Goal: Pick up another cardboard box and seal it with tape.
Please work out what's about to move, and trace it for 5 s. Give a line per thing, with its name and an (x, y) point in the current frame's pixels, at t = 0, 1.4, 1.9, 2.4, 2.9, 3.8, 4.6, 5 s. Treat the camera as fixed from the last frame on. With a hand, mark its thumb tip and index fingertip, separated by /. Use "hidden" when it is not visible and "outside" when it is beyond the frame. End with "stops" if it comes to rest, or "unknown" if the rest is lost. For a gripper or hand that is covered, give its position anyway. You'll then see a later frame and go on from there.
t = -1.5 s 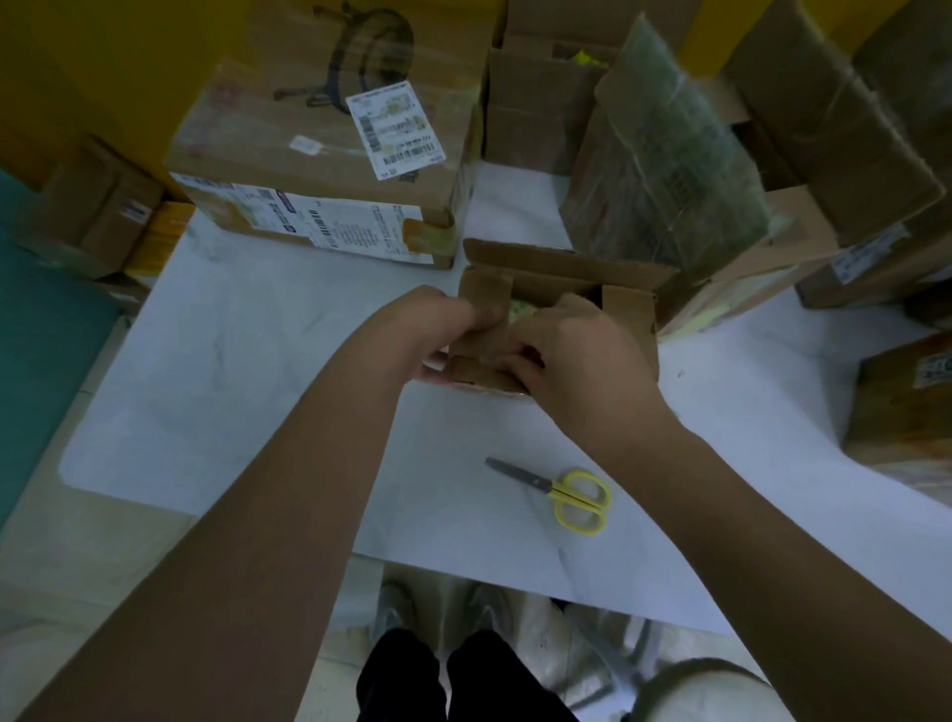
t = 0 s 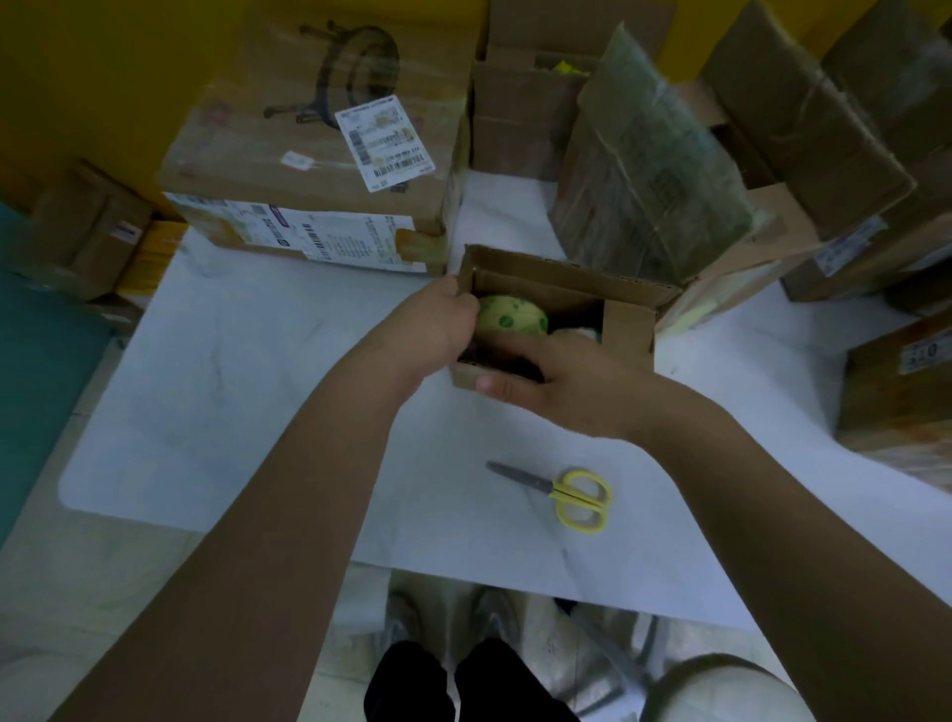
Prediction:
small cardboard box: (553, 327) (552, 354) stops
roll of clear packing tape: (361, 598) (361, 598) (361, 598) (351, 621) (326, 549) (471, 434) (613, 311) (604, 314)
left hand: (464, 293)/(476, 295) (530, 392)/(520, 275) (479, 356)/(438, 265) (380, 555)/(355, 545) (361, 451)/(371, 474) (462, 389)/(496, 395) (633, 279)/(610, 285) (631, 280)/(577, 302)
right hand: (475, 377)/(469, 351) (559, 310)/(550, 302) (498, 332)/(494, 291) (385, 515)/(365, 513) (387, 414)/(354, 434) (508, 349)/(507, 358) (663, 340)/(658, 346) (656, 345)/(652, 352)

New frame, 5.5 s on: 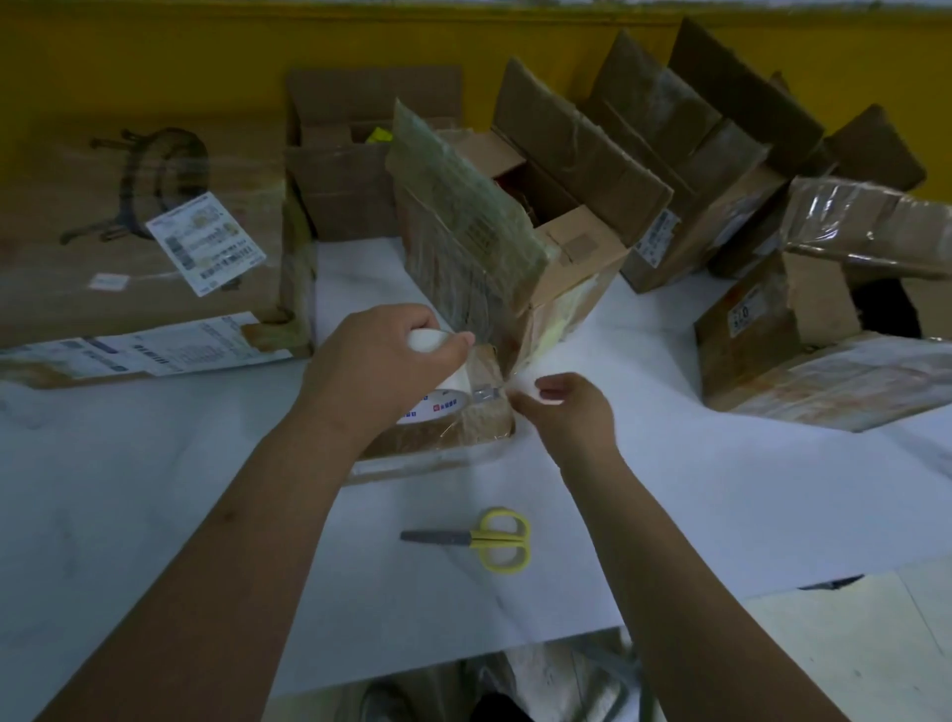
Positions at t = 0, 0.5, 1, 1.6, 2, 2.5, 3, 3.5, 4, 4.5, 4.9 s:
small cardboard box: (439, 418) (405, 420) (397, 425) (389, 422) (376, 409) (376, 356) (399, 335) stops
roll of clear packing tape: (431, 380) (369, 390) (293, 396) (221, 447) (212, 466) (312, 483) (377, 460) (388, 467) (387, 476) (375, 483) (369, 484)
yellow-handled scissors: (476, 537) (476, 537) (476, 537) (476, 537) (476, 537) (476, 537) (479, 539) (484, 523) (479, 470) (432, 430) (438, 426)
left hand: (470, 326)/(429, 357) (419, 343)/(343, 373) (343, 346)/(284, 370) (302, 404)/(230, 424) (282, 413)/(240, 449) (337, 436)/(341, 451) (379, 408)/(353, 420) (395, 413)/(371, 417) (385, 430)/(390, 420) (377, 434)/(387, 426) (385, 426)/(397, 421)
right hand: (512, 382)/(531, 387) (489, 351)/(483, 384) (479, 354)/(474, 384) (475, 358)/(478, 386) (416, 353)/(449, 351) (320, 371)/(364, 293) (470, 537)/(477, 535) (498, 526)/(511, 525) (471, 501)/(483, 507) (418, 436)/(450, 470) (430, 436)/(457, 455)

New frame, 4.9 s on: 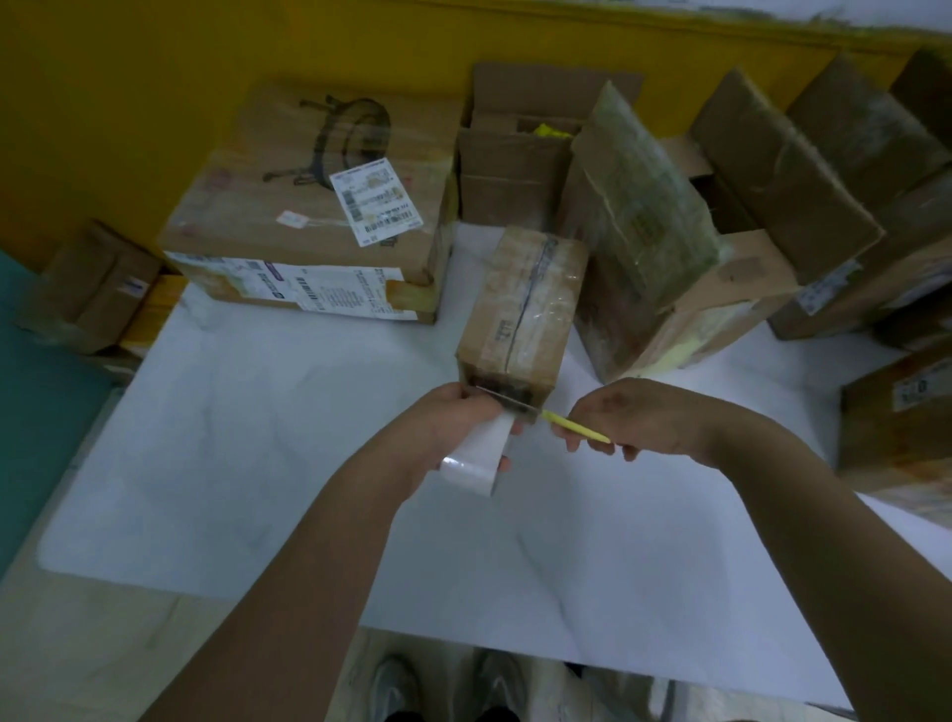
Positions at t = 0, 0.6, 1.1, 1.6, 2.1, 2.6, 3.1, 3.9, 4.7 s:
small cardboard box: (522, 320) (522, 320) (522, 320) (522, 320) (522, 320) (522, 320) (522, 320) (515, 328) (414, 455)
roll of clear packing tape: (476, 451) (427, 481) (324, 506) (43, 597) outside hidden hidden hidden hidden
yellow-handled scissors: (549, 417) (558, 482) (537, 437) stops
left hand: (497, 403)/(507, 402) (443, 437)/(449, 440) (385, 451)/(395, 450) (234, 506)/(223, 461) (180, 583)/(136, 578) (263, 545)/(236, 499) (326, 441)/(314, 397) (465, 385)/(470, 341) (386, 424)/(401, 397)
right hand: (546, 422)/(561, 449) (575, 494)/(583, 496) (384, 456)/(394, 446) (254, 485)/(259, 502) (237, 500)/(249, 515) (284, 487)/(311, 444) (351, 394)/(362, 362) (512, 385)/(558, 332) (442, 439)/(433, 421)

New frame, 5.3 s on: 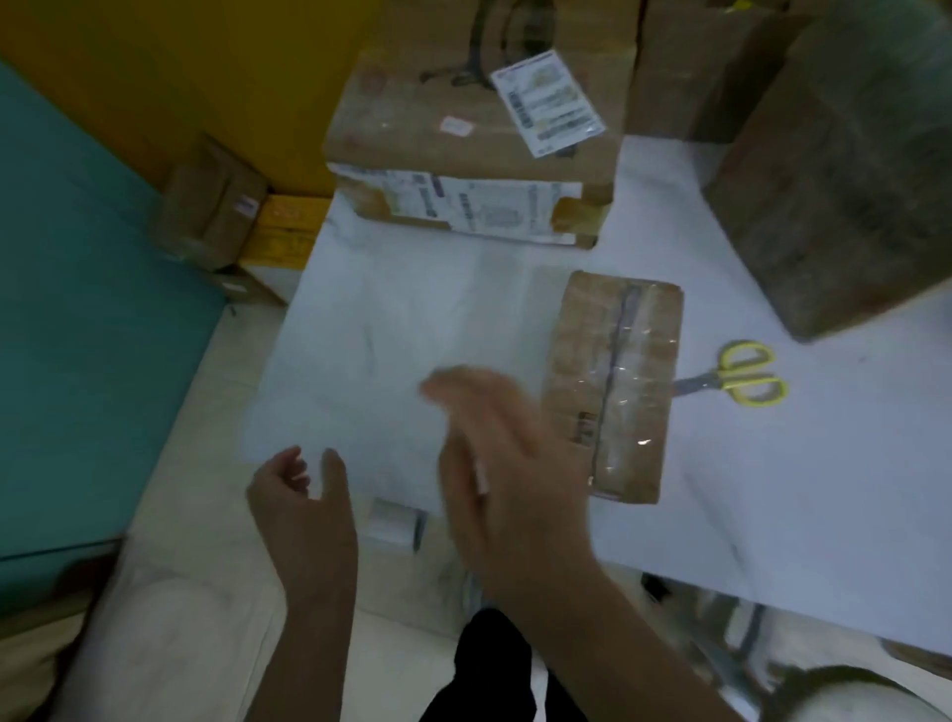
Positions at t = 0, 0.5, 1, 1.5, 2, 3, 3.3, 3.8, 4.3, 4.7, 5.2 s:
small cardboard box: (613, 384) (613, 384) (613, 384) (613, 384) (613, 384) (613, 384) (612, 395) (599, 415) (590, 424) (593, 430) (585, 463)
roll of clear packing tape: (396, 525) (367, 544) (320, 491) (440, 340) (551, 305) (565, 282) (563, 288) (564, 292) (546, 311) (564, 308) (528, 343)
left hand: (329, 448)/(299, 450) (404, 485)/(382, 473) (394, 439)/(398, 450) (487, 324)/(507, 337) (609, 297)/(610, 270) (612, 304)/(610, 284) (606, 315)/(622, 282) (589, 331)/(577, 291) (578, 301)/(547, 317) (558, 282)/(543, 265) (552, 338)/(567, 347)
right hand: (463, 420)/(436, 379) (424, 491)/(409, 479) (383, 388)/(419, 385) (527, 310)/(540, 285) (745, 293)/(768, 277) (587, 254)/(638, 243) (647, 308)/(642, 288) (661, 334)/(670, 307) (658, 334)/(704, 330) (580, 319)/(668, 310) (582, 349)/(643, 333)

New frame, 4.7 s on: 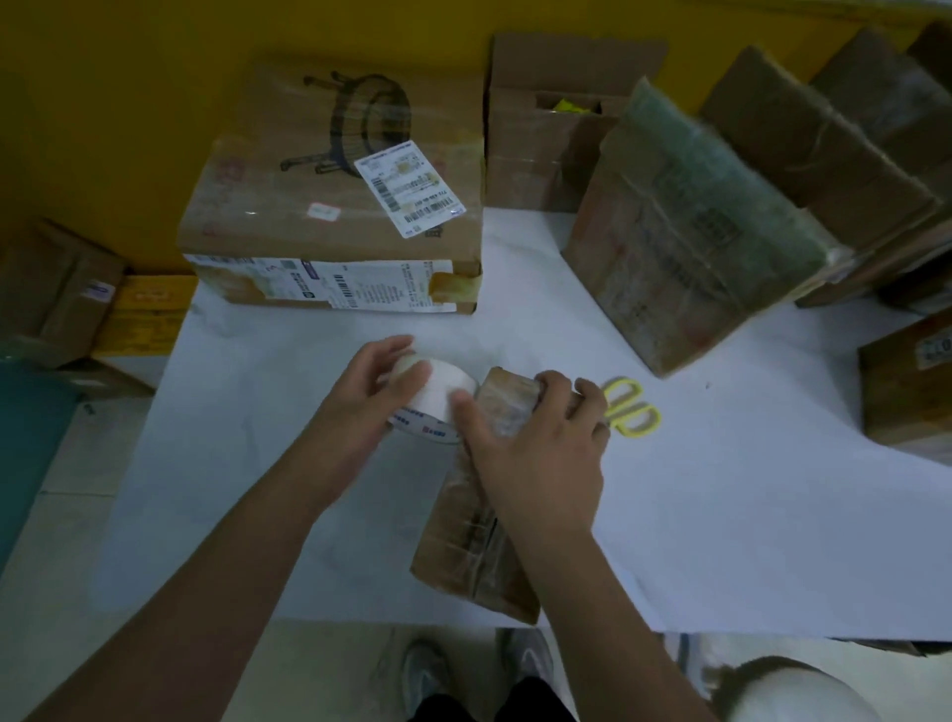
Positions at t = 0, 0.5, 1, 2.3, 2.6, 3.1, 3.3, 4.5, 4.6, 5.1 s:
small cardboard box: (491, 499) (486, 536) (444, 524) (385, 492) (403, 486) (397, 468) (398, 467) (429, 484) (428, 482) (411, 475)
roll of clear packing tape: (431, 397) (410, 435) (407, 404) (385, 381) (393, 387) (319, 402) (214, 425) (390, 399) (368, 405) (293, 460)
left hand: (434, 360)/(422, 341) (437, 414)/(457, 417) (378, 409)/(394, 439) (346, 378)/(321, 352) (361, 393)/(307, 345) (264, 392)/(258, 337) (178, 435)/(172, 381) (367, 414)/(336, 369) (338, 424)/(312, 369) (263, 484)/(257, 463)
right hand: (460, 393)/(541, 371) (464, 425)/(519, 399) (471, 368)/(477, 404) (455, 368)/(451, 344) (426, 434)/(444, 380) (418, 428)/(455, 366) (424, 427)/(449, 368) (434, 447)/(440, 374) (442, 446)/(444, 378) (436, 441)/(432, 375)

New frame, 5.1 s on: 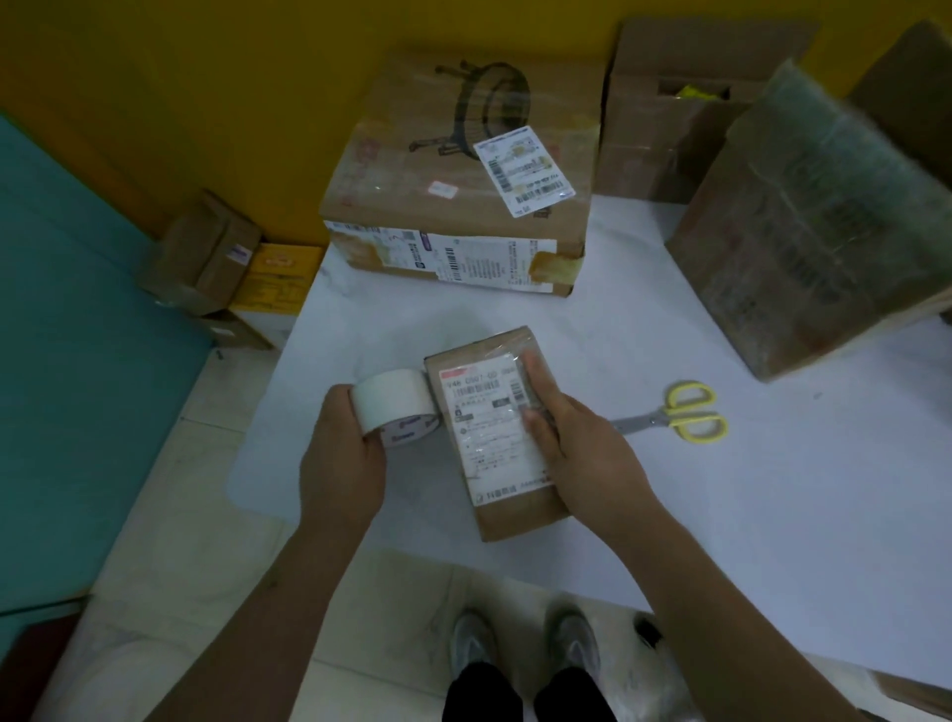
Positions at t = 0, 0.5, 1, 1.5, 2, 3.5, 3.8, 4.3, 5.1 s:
small cardboard box: (498, 433) (558, 406) (585, 385) (608, 368) stops
roll of clear packing tape: (396, 406) (457, 456) (504, 457) (539, 451) (539, 479) (526, 504) (514, 525) (521, 520) (439, 513)
yellow-handled scissors: (669, 417) (682, 417) (748, 401) (553, 297) (554, 295) (595, 454) (610, 474) (609, 471) (606, 463)
left hand: (369, 423)/(367, 404) (476, 402)/(475, 426) (501, 404)/(512, 419) (541, 398)/(526, 418) (557, 424)/(551, 425) (541, 456)/(546, 459) (524, 475)/(534, 480) (524, 474)/(536, 473) (438, 487)/(443, 459)
right hand: (525, 405)/(528, 344) (695, 442)/(678, 418) (757, 422)/(781, 414) (552, 316)/(560, 334) (551, 309)/(557, 325) (589, 466)/(612, 481) (625, 482)/(643, 484) (535, 403)/(528, 350) (441, 452)/(456, 462)

